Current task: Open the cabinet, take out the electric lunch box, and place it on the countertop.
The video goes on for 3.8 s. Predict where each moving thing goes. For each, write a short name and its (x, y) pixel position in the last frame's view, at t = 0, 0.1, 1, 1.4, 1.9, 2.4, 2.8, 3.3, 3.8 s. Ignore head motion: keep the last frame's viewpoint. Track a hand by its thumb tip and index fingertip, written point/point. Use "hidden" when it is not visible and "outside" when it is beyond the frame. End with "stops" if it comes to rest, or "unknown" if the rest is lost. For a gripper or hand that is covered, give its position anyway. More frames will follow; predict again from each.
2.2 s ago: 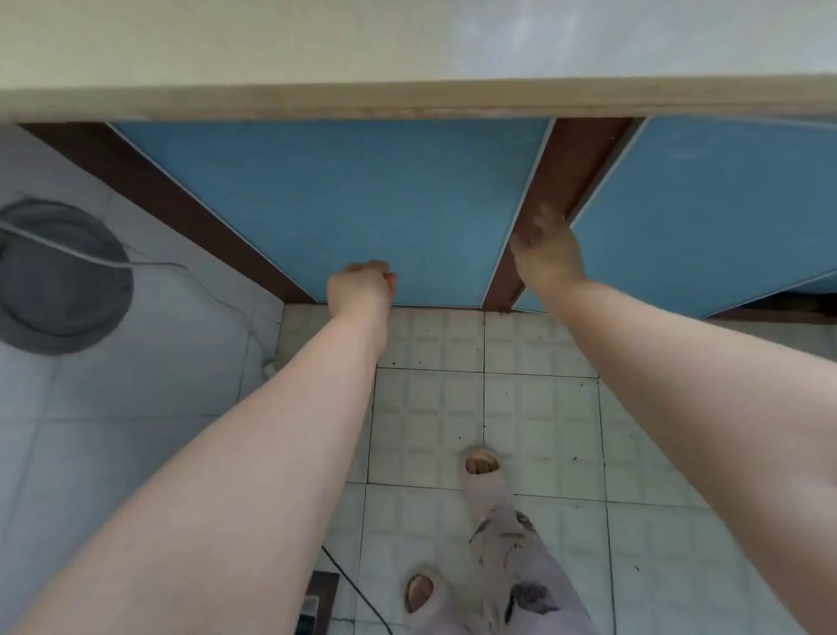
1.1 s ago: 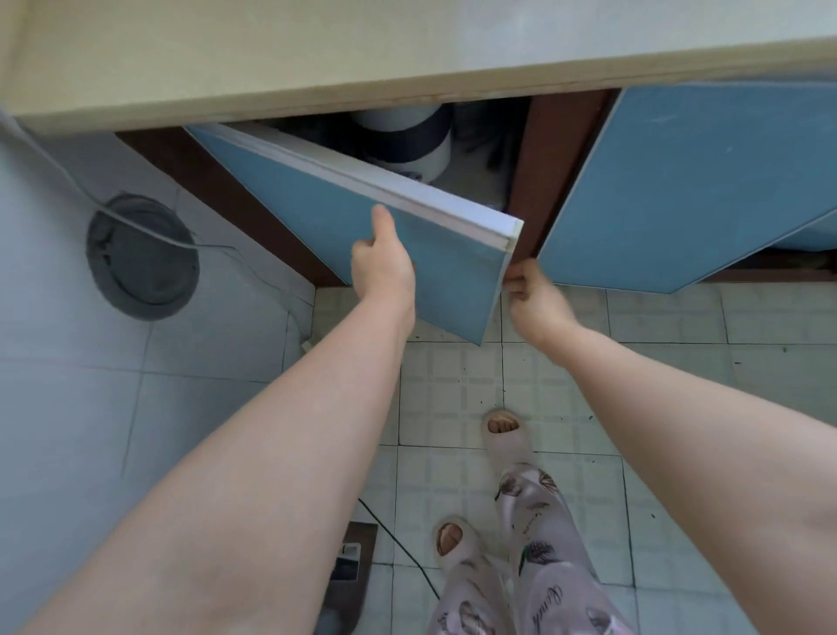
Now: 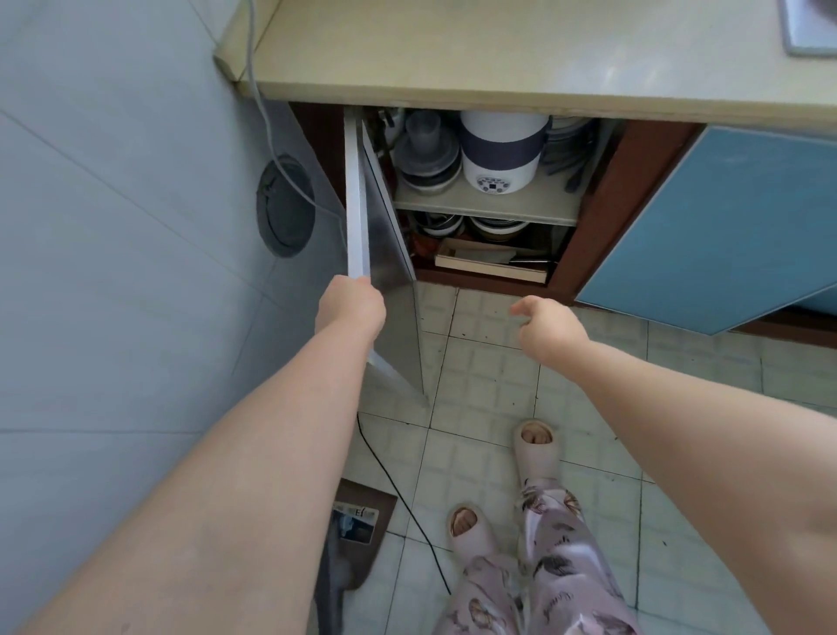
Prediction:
blue cabinet door: (385, 259) (374, 262) (358, 210) stops
gray power cord: (570, 168) (570, 168) (570, 168) (570, 168) (570, 168) (570, 168) (569, 161) (545, 198) (556, 165)
left hand: (348, 284)/(349, 296) (332, 288)/(331, 298) (408, 264)/(430, 253) (433, 245)/(445, 235) (479, 211)/(488, 205) (460, 195)/(475, 192) (464, 191)/(473, 183) (457, 195)/(464, 184) (464, 152)/(465, 158)
right hand: (537, 327)/(513, 303) (535, 323)/(511, 301) (541, 313)/(516, 291) (557, 263)/(540, 250) (547, 223)/(548, 204) (550, 178)/(554, 146) (553, 170)/(567, 162) (543, 193)/(574, 168) (553, 145)/(552, 142)

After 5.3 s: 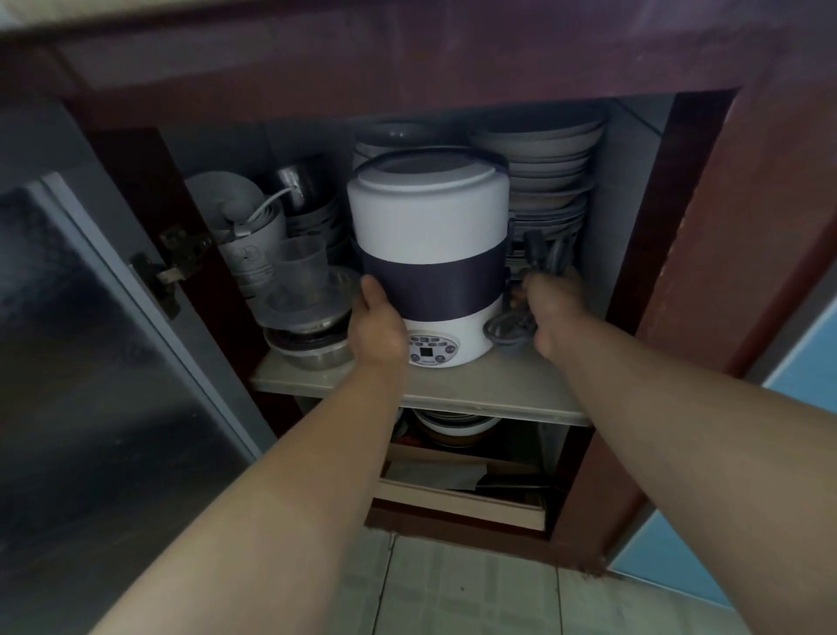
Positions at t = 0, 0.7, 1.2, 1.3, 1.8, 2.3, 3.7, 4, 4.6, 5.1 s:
white and purple electric lunch box: (430, 259) (438, 260) (453, 266) (454, 266) (432, 294) (163, 354) hidden hidden hidden hidden
gray power cord: (530, 296) (517, 304) (529, 321) (528, 326) (540, 385) outside hidden hidden hidden hidden
left hand: (363, 276)/(367, 280) (364, 256)/(365, 279) (380, 255)/(391, 284) (379, 247)/(406, 277) (333, 274)/(368, 313) outside/(163, 442) unknown
right hand: (526, 286)/(524, 263) (506, 264)/(506, 265) (521, 278)/(524, 277) (518, 277)/(522, 275) (524, 332)/(525, 335) (554, 477)/(542, 440) unknown

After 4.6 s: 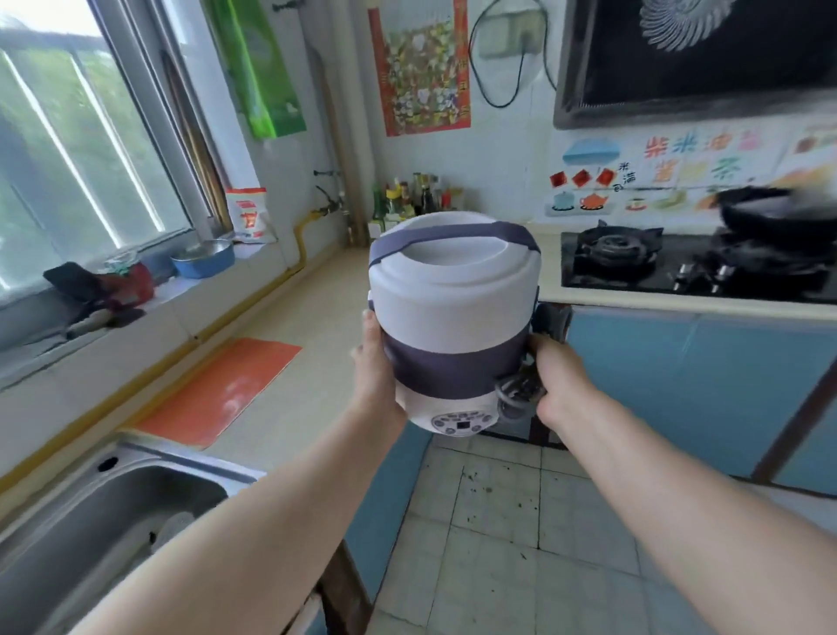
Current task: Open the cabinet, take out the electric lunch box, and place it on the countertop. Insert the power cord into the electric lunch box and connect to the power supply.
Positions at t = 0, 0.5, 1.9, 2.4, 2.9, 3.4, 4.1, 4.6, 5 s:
white and purple electric lunch box: (454, 325) (489, 254) (507, 226) stops
gray power cord: (531, 371) (542, 295) (537, 258) (547, 275) (508, 281) (461, 265) (433, 261) stops
left hand: (368, 305)/(381, 324) (443, 235)/(444, 258) (483, 212)/(486, 229) (478, 228)/(481, 242) (474, 253)/(479, 254) (449, 255)/(448, 260) (418, 246)/(417, 244) (478, 217)/(485, 228) (486, 218)/(492, 225)
right hand: (522, 336)/(521, 334) (537, 264)/(537, 265) (534, 235)/(530, 237) (539, 255)/(541, 258) (501, 267)/(502, 265) (456, 255)/(457, 251) (475, 264)/(472, 266) (536, 226)/(536, 230) (538, 211)/(533, 218)

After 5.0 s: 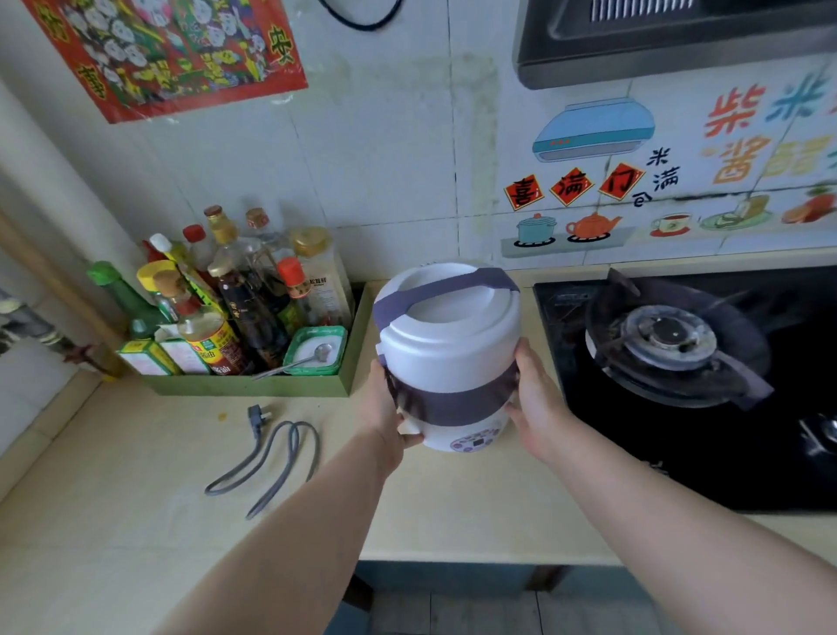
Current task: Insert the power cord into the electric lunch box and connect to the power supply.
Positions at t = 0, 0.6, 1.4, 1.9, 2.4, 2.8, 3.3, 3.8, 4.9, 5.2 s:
white and purple electric lunch box: (449, 359) (462, 337) (469, 333) stops
gray power cord: (268, 458) (268, 458) (268, 458) (268, 458) (268, 458) (272, 455) (266, 458) (334, 420) (404, 405) (289, 438)
left hand: (387, 355)/(406, 361) (396, 345)/(415, 363) (406, 346)/(420, 357) (319, 417)/(328, 430) (235, 497)/(248, 482) (282, 528)/(307, 501) (341, 475)/(347, 456) (330, 358)/(335, 366) (393, 314)/(407, 330) (390, 324)/(401, 339)
right hand: (519, 336)/(500, 336) (529, 311)/(505, 326) (534, 316)/(511, 332) (484, 438)/(473, 438) (406, 474)/(388, 466) (402, 478)/(388, 468) (391, 480)/(380, 469) (489, 426)/(488, 409) (532, 330)/(517, 329) (537, 331)/(507, 348)

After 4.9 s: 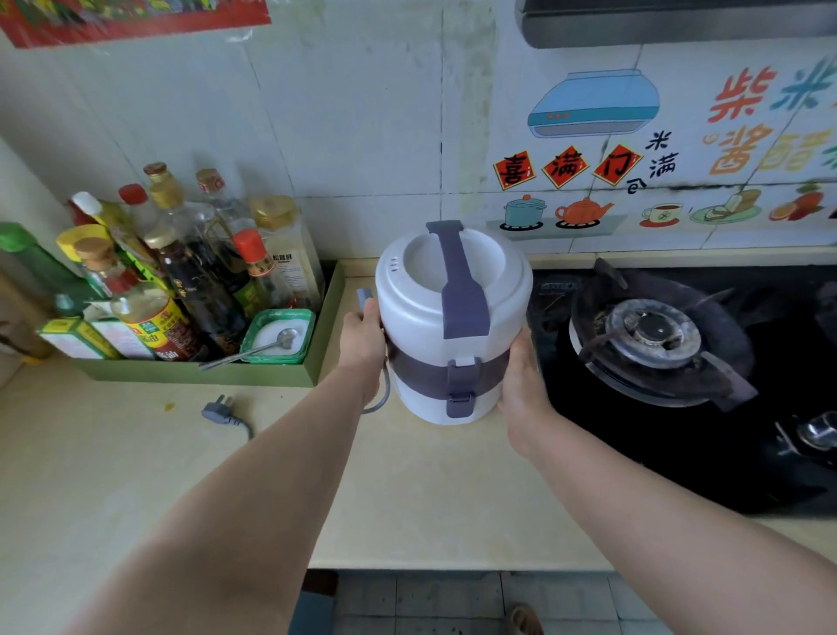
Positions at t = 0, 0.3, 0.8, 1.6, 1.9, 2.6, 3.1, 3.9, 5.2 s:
white and purple electric lunch box: (452, 323) (455, 326) (456, 328) (439, 341) stops
gray power cord: (377, 399) (245, 437) (239, 445) (198, 480) (231, 469) (269, 452) (267, 451) (268, 450) (274, 455)
left hand: (367, 300)/(382, 318) (363, 312)/(375, 328) (346, 341)/(359, 351) (358, 404)/(347, 402) (362, 429)/(357, 418) (371, 412)/(380, 399) (372, 406)/(379, 397) (382, 394)/(382, 394) (385, 408)/(382, 400)
right hand: (520, 325)/(503, 322) (524, 325)/(492, 343) (529, 308)/(497, 333) (416, 291)/(432, 249) (378, 292)/(407, 246) (383, 292)/(410, 234) stops

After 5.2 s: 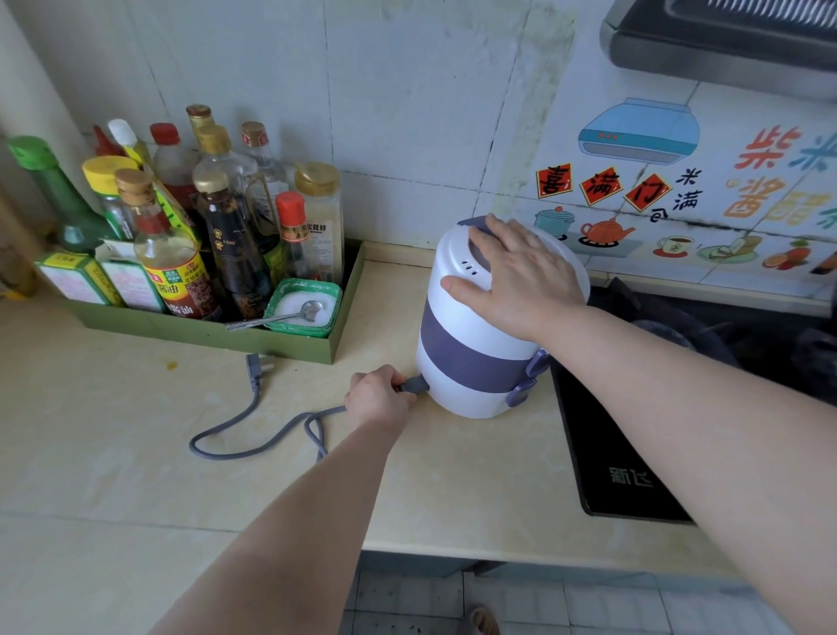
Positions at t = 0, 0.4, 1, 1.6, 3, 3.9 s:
gray power cord: (285, 428) (286, 425) (283, 429) (287, 426) (288, 419) (271, 443)

